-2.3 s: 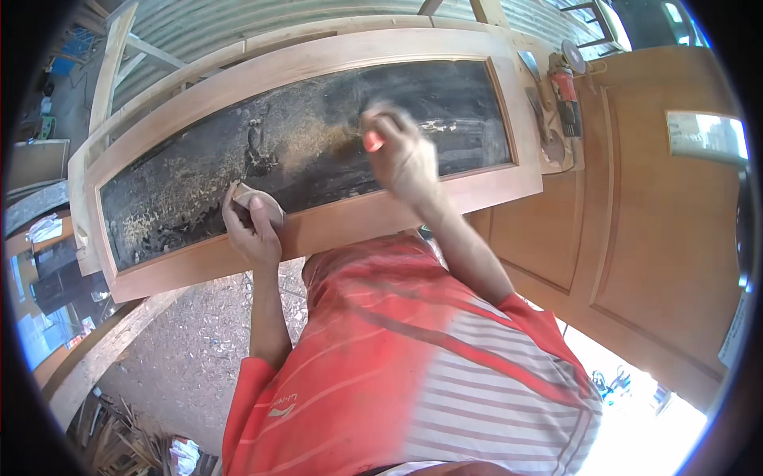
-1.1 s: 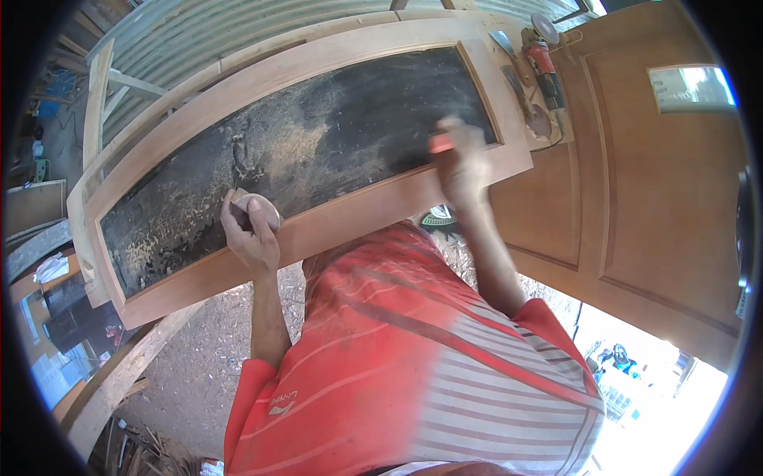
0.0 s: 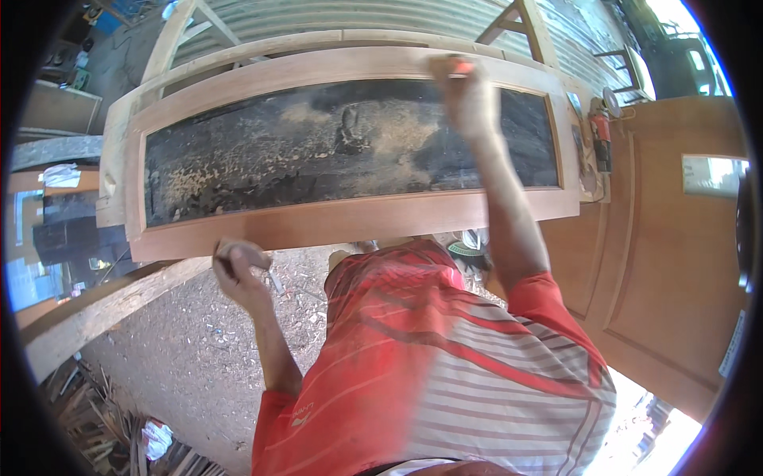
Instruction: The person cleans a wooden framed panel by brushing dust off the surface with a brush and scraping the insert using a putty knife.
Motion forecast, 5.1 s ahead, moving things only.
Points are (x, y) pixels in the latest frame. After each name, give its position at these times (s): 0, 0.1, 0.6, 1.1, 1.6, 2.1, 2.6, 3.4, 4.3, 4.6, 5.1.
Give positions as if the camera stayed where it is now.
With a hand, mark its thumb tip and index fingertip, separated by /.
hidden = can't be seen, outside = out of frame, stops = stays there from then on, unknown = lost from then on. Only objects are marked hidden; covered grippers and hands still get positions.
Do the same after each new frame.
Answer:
paintbrush with red-tipped wooden handle: (451, 68) (540, 85) (563, 90) (403, 137) stops
folded round sandpaper: (241, 255) (232, 273) (234, 252) (278, 203) (321, 187) (304, 188) (303, 191) (304, 190) stops
metal putty knife: (578, 146) (578, 146) (578, 146) (578, 146) (578, 146) (582, 131) (546, 103) (530, 109) (537, 122) (540, 119) (516, 107)
left hand: (235, 249)/(238, 246) (221, 272)/(225, 269) (221, 245)/(219, 240) (267, 197)/(261, 192) (314, 177)/(302, 168) (298, 175)/(280, 173) (297, 177)/(279, 180) (299, 176)/(278, 178) (304, 173)/(283, 173) stops
right hand: (450, 71)/(446, 77) (529, 82)/(527, 90) (559, 87)/(557, 90) (401, 162)/(392, 145) (558, 158)/(564, 151) (583, 152)/(584, 144) (555, 110)/(552, 105) (536, 129)/(532, 116) (543, 133)/(540, 131) (545, 127)/(544, 131) (523, 118)/(518, 115)

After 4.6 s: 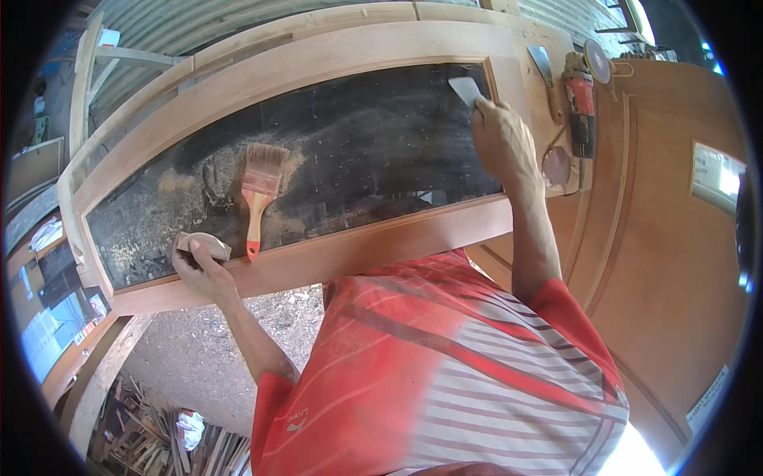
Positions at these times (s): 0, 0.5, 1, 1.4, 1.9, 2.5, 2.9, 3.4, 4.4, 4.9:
paintbrush with red-tipped wooden handle: (260, 192) (260, 192) (260, 192) (260, 192) (260, 192) (260, 192) (260, 192) (247, 175) (488, 61) (510, 87)
folded round sandpaper: (203, 248) (203, 246) (204, 247) (204, 246) (205, 248) (314, 219) (279, 268) (230, 343) (199, 292) (197, 299)
metal putty knife: (471, 96) (428, 88) (450, 82) (457, 84) (542, 82) (537, 110) stops
left hand: (190, 241)/(180, 238) (190, 242)/(181, 239) (192, 241)/(181, 238) (191, 241)/(180, 237) (191, 242)/(181, 239) (311, 220)/(291, 197) (280, 263)/(256, 245) (228, 340)/(213, 332) (192, 290)/(180, 276) (187, 292)/(179, 278)
right hand: (480, 107)/(481, 109) (441, 101)/(439, 92) (454, 94)/(460, 81) (459, 98)/(442, 100) (534, 101)/(541, 89) (394, 165)/(392, 139) (316, 203)/(285, 193) (251, 180)/(245, 171) (468, 63)/(477, 67) (496, 80)/(500, 84)

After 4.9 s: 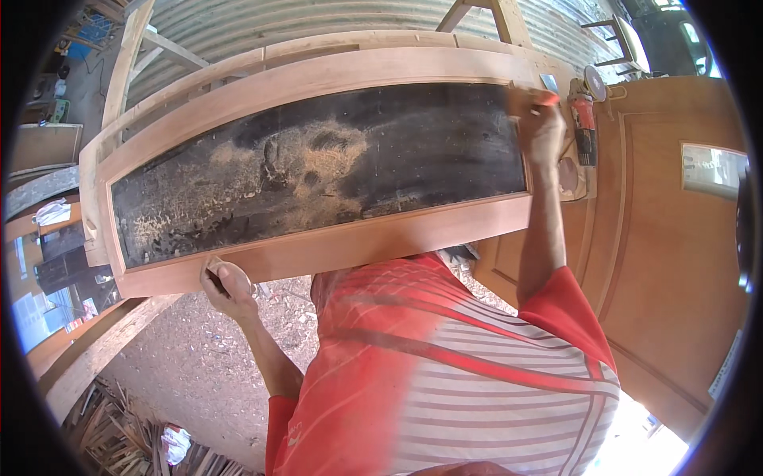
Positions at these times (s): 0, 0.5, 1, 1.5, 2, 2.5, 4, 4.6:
paintbrush with red-tipped wooden handle: (531, 100) (505, 109) (536, 129) (532, 179) (451, 191) (464, 149) (334, 106) (303, 102)
folded round sandpaper: (228, 280) (226, 278) (227, 278) (221, 275) (230, 271) (189, 331) (179, 324) (157, 312)
left hand: (220, 269)/(210, 257) (219, 269)/(210, 258) (217, 268)/(208, 257) (212, 267)/(210, 258) (222, 269)/(215, 255) (175, 326)/(182, 318) (166, 320)/(172, 314) (146, 308)/(145, 302)
right hand: (521, 94)/(523, 98) (496, 105)/(490, 106) (504, 124)/(499, 126) (521, 173)/(520, 171) (444, 189)/(450, 182) (447, 143)/(450, 148) (323, 114)/(333, 122) (293, 105)/(308, 105)

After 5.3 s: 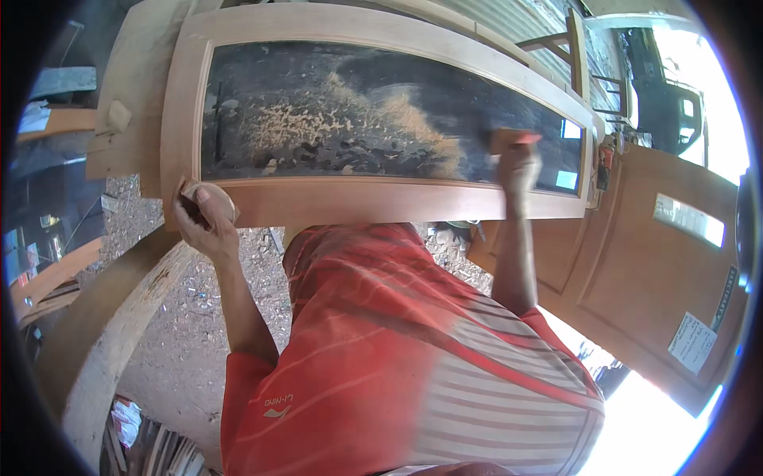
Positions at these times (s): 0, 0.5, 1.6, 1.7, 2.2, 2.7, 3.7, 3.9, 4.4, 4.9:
paintbrush with red-tipped wooden handle: (510, 140) (462, 85) (468, 76) (466, 76) (580, 51) (576, 78) (535, 110) (447, 110) (448, 141) (501, 171)
right hand: (497, 135)/(497, 135) (465, 87)/(463, 83) (450, 72)/(447, 68) (447, 72)/(446, 68) (579, 41)/(579, 43) (591, 73)/(584, 74) (530, 102)/(529, 100) (444, 116)/(447, 109) (444, 147)/(447, 135) (496, 165)/(495, 165)

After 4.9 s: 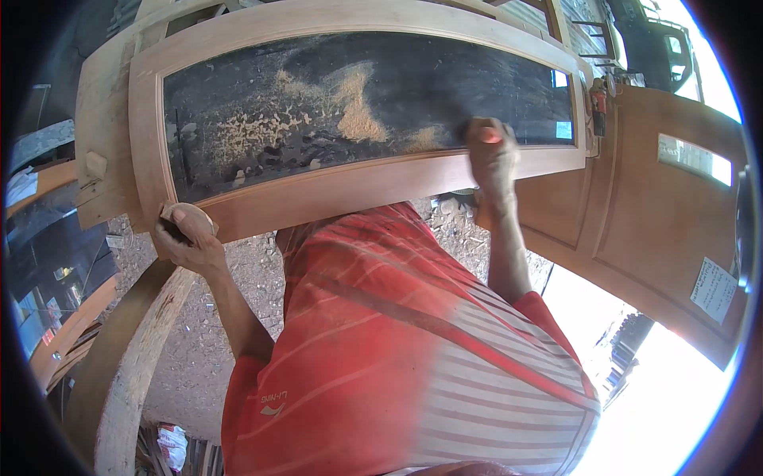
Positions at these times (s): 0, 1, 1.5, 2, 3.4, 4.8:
paintbrush with red-tipped wooden handle: (482, 133) (422, 59) (409, 61) (261, 63) (166, 113) (209, 176)
folded round sandpaper: (188, 223) (193, 222) (189, 223) (190, 220) (189, 220) (179, 236)
left hand: (175, 212)/(170, 208) (183, 212)/(167, 207) (181, 213)/(167, 209) (183, 208)/(168, 206) (184, 214)/(173, 210) (161, 236)/(158, 222)
right hand: (476, 127)/(475, 127) (404, 58)/(407, 68) (395, 67)/(394, 66) (267, 63)/(264, 56) (172, 125)/(163, 126) (214, 189)/(202, 191)

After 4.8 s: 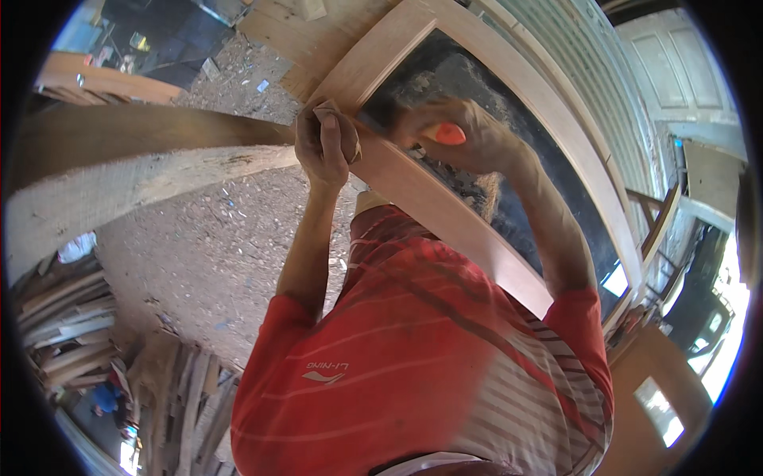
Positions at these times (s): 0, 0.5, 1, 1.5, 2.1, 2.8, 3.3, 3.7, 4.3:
paintbrush with red-tipped wooden handle: (426, 131) (453, 141) (450, 120) (472, 160) (474, 142) (506, 136) (493, 115) (461, 43) (521, 96)
folded round sandpaper: (339, 131) (347, 130) (351, 129) (347, 135) (351, 137) stops
left hand: (330, 115)/(331, 102) (341, 115)/(337, 99) (348, 116)/(340, 101) (347, 121)/(338, 106) (350, 124)/(341, 105) (352, 126)/(342, 107) (354, 124)/(342, 106) (363, 122)/(351, 103) (355, 124)/(344, 106)
right hand: (418, 142)/(408, 132) (449, 163)/(438, 158) (440, 132)/(431, 128) (469, 167)/(462, 166) (471, 146)/(469, 147) (504, 135)/(493, 137) (495, 110)/(487, 113) (468, 42)/(467, 44) (532, 103)/(527, 100)

